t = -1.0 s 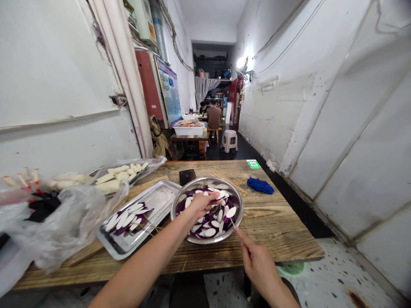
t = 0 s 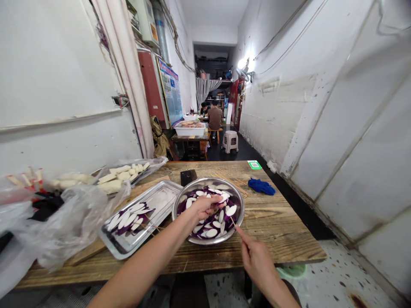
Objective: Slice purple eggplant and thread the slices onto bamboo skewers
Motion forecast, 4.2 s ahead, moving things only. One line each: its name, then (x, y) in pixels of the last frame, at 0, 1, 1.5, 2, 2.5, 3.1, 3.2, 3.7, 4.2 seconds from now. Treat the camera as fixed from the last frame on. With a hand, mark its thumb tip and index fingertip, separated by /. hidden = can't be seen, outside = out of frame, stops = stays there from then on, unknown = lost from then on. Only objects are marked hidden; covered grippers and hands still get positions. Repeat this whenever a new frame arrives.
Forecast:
bamboo skewer with eggplant slices: (231, 216) (246, 206) (234, 218) (230, 220) stops
eggplant slice: (223, 198) (241, 193) (228, 207) (225, 209) stops
left hand: (223, 199)/(220, 198) (223, 210)/(219, 209) (216, 198)/(215, 198) (217, 198)/(214, 200) stops
right hand: (244, 242)/(235, 227) (255, 236)/(250, 218) (248, 247)/(240, 229) (245, 249)/(237, 230) stops

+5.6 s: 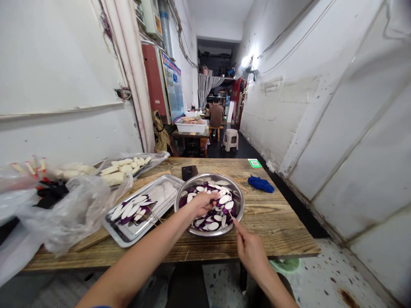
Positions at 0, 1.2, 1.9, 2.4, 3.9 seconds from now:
bamboo skewer with eggplant slices: (229, 210) (232, 208) (248, 202) (240, 208) (234, 211)
eggplant slice: (225, 199) (228, 201) (245, 196) (237, 204) (231, 207)
eggplant slice: (221, 194) (223, 196) (241, 190) (233, 198) (226, 202)
left hand: (222, 194)/(218, 196) (228, 195)/(221, 197) (225, 210)/(223, 208) (223, 192)/(220, 189) (223, 192)/(220, 191)
right hand: (240, 234)/(234, 219) (245, 236)/(237, 220) (257, 229)/(253, 213) (253, 235)/(246, 219) (246, 238)/(239, 222)

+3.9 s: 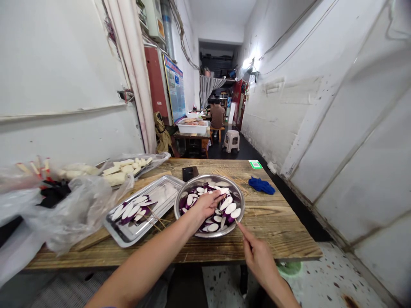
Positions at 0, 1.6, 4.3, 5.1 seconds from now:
bamboo skewer with eggplant slices: (233, 212) (233, 206) (153, 200) (153, 200)
small eggplant scrap: hidden hidden (262, 251) (344, 250)
left hand: (222, 193)/(219, 192) (224, 190)/(222, 191) (243, 239)/(250, 228) (226, 248)/(230, 239)
right hand: (246, 240)/(238, 223) (245, 235)/(238, 220) (270, 258)/(262, 251) (338, 252)/(342, 255)

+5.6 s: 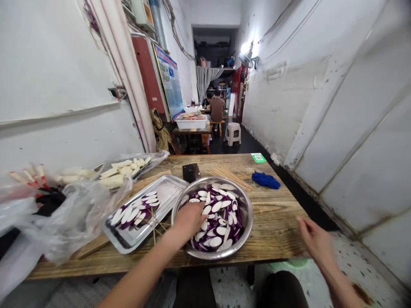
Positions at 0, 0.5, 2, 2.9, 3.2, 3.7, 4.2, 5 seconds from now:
bamboo skewer with eggplant slices: hidden hidden (249, 240) (237, 231) stops
eggplant slice: hidden hidden (216, 195) (220, 197) (219, 197) (221, 198) (223, 200) (224, 201)
left hand: (206, 216)/(207, 209) (211, 223)/(209, 226) (215, 199)/(212, 193) (218, 197)/(217, 196) (218, 197)/(216, 196) (219, 198)/(219, 196) (222, 199)/(220, 198) (223, 201)/(222, 199)
right hand: (297, 220)/(296, 218) (240, 191)/(241, 188) (263, 271)/(254, 260) (250, 257)/(241, 240) (251, 258)/(241, 240) (251, 257)/(241, 239) stops

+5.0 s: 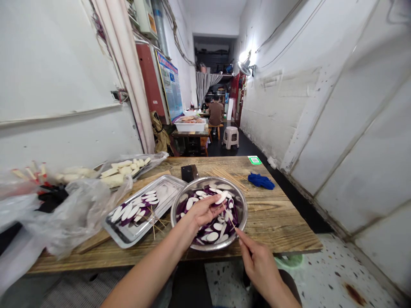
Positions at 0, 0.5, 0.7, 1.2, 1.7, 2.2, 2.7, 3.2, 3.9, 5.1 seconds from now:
bamboo skewer with eggplant slices: (232, 222) (235, 212) (241, 211) (241, 216) (233, 222) (232, 220) (233, 219) (234, 213) (251, 211) (232, 220)
eggplant slice: (221, 198) (235, 209) (243, 211) (243, 219) (234, 223) (233, 223) (235, 221) (236, 214) (254, 213) (235, 223)
eggplant slice: hidden hidden hidden hidden (214, 190) (215, 192) (218, 193) (227, 205) (245, 204) (226, 216)
left hand: (220, 197)/(219, 195) (227, 201)/(228, 201) (219, 188)/(219, 186) (223, 199)/(222, 195) (215, 190)/(215, 188) (215, 191)/(215, 189) (220, 193)/(217, 192) (228, 204)/(228, 201) (223, 198)/(224, 196) (216, 190)/(216, 187)
right hand: (243, 244)/(235, 230) (242, 224)/(236, 217) (247, 226)/(241, 218) (249, 233)/(242, 225) (242, 239)/(234, 230) (240, 237)/(233, 230) (240, 236)/(233, 228) (239, 228)/(233, 221) (258, 230)/(253, 220) (241, 239)/(234, 231)

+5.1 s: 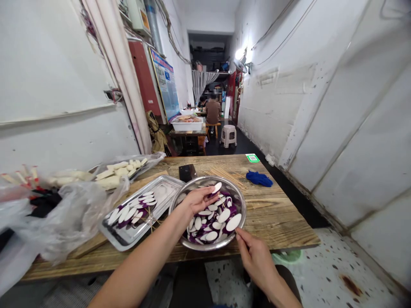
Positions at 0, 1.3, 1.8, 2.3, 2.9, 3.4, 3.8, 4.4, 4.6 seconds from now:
bamboo skewer with eggplant slices: (230, 219) (231, 218) (232, 211) (231, 214) (233, 212) (240, 211) (233, 215) (231, 218) (230, 217)
eggplant slice: (234, 222) (236, 222) (237, 215) (235, 218) (238, 217) (245, 216) (238, 220) (236, 223) (236, 223)
eggplant slice: (224, 216) (225, 215) (228, 209) (226, 211) (228, 210) (236, 208) (228, 214) (226, 217) (226, 217)
eggplant slice: (216, 188) (221, 194) (228, 196) (226, 198) (229, 198) (237, 196) (228, 202) (226, 205) (225, 206)
left hand: (214, 190)/(214, 186) (220, 195)/(218, 193) (211, 187)/(211, 186) (227, 196)/(227, 197) (218, 190)/(218, 191) (213, 202)/(211, 202) (218, 193)/(219, 193) (215, 192)/(216, 189) (215, 191)/(216, 189)
right hand: (239, 238)/(232, 230) (241, 236)/(233, 229) (241, 229)/(235, 223) (239, 233)/(234, 227) (241, 232)/(237, 225) (249, 231)/(243, 225) (243, 234)/(237, 228) (241, 238)/(234, 229) (241, 238)/(233, 230)

